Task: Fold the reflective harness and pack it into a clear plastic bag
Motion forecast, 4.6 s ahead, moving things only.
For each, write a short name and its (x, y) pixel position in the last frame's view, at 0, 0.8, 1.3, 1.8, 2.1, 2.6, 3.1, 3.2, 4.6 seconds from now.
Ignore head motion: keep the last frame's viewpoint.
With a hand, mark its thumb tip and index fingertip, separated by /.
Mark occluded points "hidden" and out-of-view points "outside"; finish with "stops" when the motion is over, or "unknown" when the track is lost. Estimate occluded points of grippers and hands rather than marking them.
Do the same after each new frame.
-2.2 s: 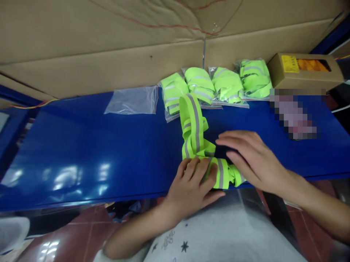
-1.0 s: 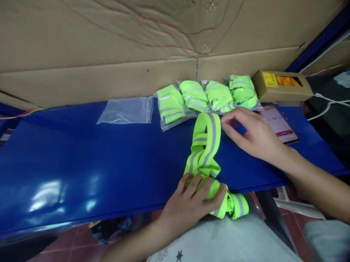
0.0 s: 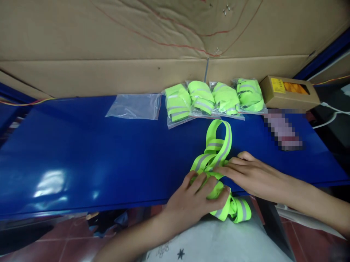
neon yellow reflective harness: (215, 176) (217, 175) (218, 175) (216, 174) (214, 174) (214, 165) (208, 160) (210, 157) (213, 158)
left hand: (211, 193)/(227, 189) (212, 193)/(227, 189) (211, 193)/(227, 188) (211, 192)/(226, 187) (213, 195)/(219, 188) (227, 190)/(218, 179) (224, 173)/(214, 156) (225, 183)/(212, 167) (214, 155)/(209, 151)
right hand: (231, 172)/(215, 170) (226, 150)/(209, 150) (242, 150)/(246, 151) (243, 137)/(232, 134) (240, 226)/(226, 203) (222, 196)/(217, 192) (219, 189)/(214, 167) (218, 188)/(213, 166) (215, 157)/(216, 147)

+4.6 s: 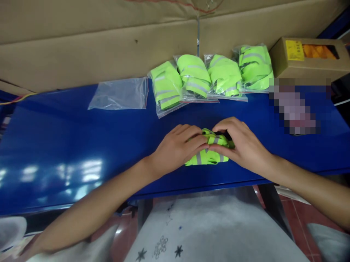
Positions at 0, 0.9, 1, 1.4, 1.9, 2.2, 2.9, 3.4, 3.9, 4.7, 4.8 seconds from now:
neon yellow reflective harness: (208, 149) (202, 154) (202, 154) (200, 145) (196, 147) (193, 149) (195, 144) (197, 144) (201, 131) (197, 162) (192, 178)
clear plastic zip bag: (120, 95) (120, 95) (120, 95) (120, 95) (120, 95) (120, 95) (120, 95) (120, 95) (120, 95) (153, 118) (163, 124)
left hand: (208, 146)/(203, 142) (198, 168)/(201, 152) (199, 169)/(200, 152) (195, 151)/(192, 142) (195, 147)/(184, 149) (195, 152)/(182, 151) (198, 161)/(187, 123) (197, 160)/(190, 127) (153, 114)/(148, 87) (163, 122)/(160, 126) (184, 143)/(180, 140)
right hand: (210, 148)/(212, 137) (210, 168)/(206, 148) (210, 168)/(206, 148) (204, 153)/(205, 141) (193, 141)/(195, 134) (198, 168)/(189, 137) (200, 159)/(200, 139) (192, 159)/(195, 141) (196, 139)/(201, 117) (204, 176)/(191, 145) (205, 193)/(186, 157)

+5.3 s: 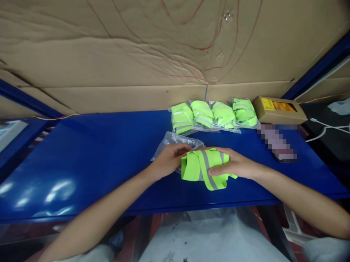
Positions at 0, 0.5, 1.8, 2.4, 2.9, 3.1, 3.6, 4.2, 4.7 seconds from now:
neon yellow reflective harness: (207, 167) (208, 160) (209, 141) (203, 140) (200, 143) (199, 144) (206, 138) (202, 140) (200, 143)
clear plastic zip bag: (175, 146) (169, 144) (186, 116) (184, 131) (182, 138) (185, 141) (194, 127) (193, 129) (188, 130)
left hand: (195, 156)/(194, 155) (187, 156)/(195, 146) (208, 166)/(202, 163) (204, 159)/(200, 166) (207, 168)/(199, 177) (211, 170)/(203, 175) (215, 159)/(208, 151) (211, 158)/(206, 156) (206, 161)/(203, 166)
right hand: (210, 174)/(197, 153) (207, 165)/(202, 155) (209, 147)/(210, 137) (204, 140)/(206, 133) (201, 146)/(205, 139) (200, 144)/(206, 143) (208, 138)/(220, 139) (203, 146)/(206, 138) (201, 155)/(205, 136)

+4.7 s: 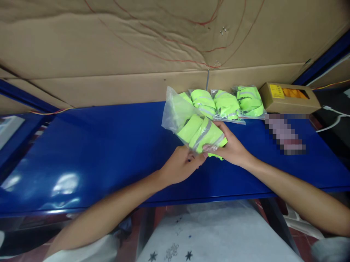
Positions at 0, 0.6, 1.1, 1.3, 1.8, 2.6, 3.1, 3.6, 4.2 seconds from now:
neon yellow reflective harness: (202, 135) (202, 135) (199, 132) (195, 132) (192, 131) (189, 129) (186, 122) (190, 119) (187, 116)
left hand: (208, 154)/(205, 159) (202, 145)/(200, 153) (200, 139)/(198, 130) (190, 132)/(191, 127) (198, 138)/(197, 131) (191, 129)/(194, 131) (197, 134)/(197, 139) (201, 139)/(199, 142) (195, 136)/(193, 128)
right hand: (203, 148)/(207, 127) (205, 148)/(208, 132) (209, 155)/(202, 127) (217, 167)/(198, 127) (202, 159)/(208, 135) (200, 152)/(200, 125) (195, 138)/(195, 128) (197, 138)/(199, 128) (195, 143)/(201, 132)

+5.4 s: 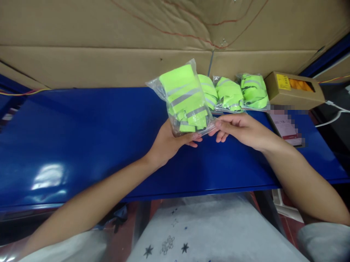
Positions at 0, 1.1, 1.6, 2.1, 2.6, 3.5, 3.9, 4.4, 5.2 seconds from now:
neon yellow reflective harness: (185, 99) (187, 98) (187, 98) (188, 99) (190, 100) (189, 99) (189, 100) (189, 101) (194, 109)
clear plastic zip bag: (184, 100) (186, 99) (186, 98) (188, 99) (191, 103) (190, 100) (190, 102) (190, 101) (193, 104)
left hand: (203, 134)/(194, 122) (203, 136)/(191, 123) (203, 135)/(190, 122) (202, 136)/(192, 125) (201, 136)/(196, 124) (203, 140)/(195, 126) (205, 142)/(196, 128) (203, 141)/(196, 126) (202, 144)/(198, 136)
right hand: (214, 124)/(211, 131) (213, 126)/(219, 128) (207, 130)/(213, 131) (204, 137)/(212, 135) (204, 137)/(210, 137) (201, 140)/(206, 139) (202, 139)/(206, 136) (201, 137)/(203, 138) (203, 146)/(198, 134)

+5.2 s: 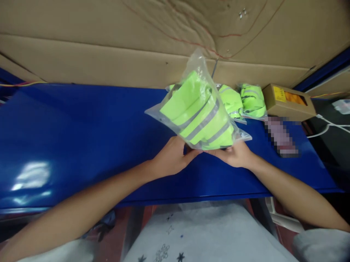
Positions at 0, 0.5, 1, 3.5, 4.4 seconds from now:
neon yellow reflective harness: (197, 114) (194, 114) (199, 107) (153, 98) (155, 92)
clear plastic zip bag: (197, 109) (194, 112) (199, 108) (153, 101) (155, 94)
left hand: (203, 149)/(200, 141) (201, 146)/(197, 142) (198, 132)/(198, 119) (157, 114)/(144, 91) (161, 120)/(157, 87)
right hand: (204, 151)/(200, 138) (217, 146)/(221, 149) (219, 139)/(214, 143) (188, 182)/(170, 190) (223, 137)/(215, 136)

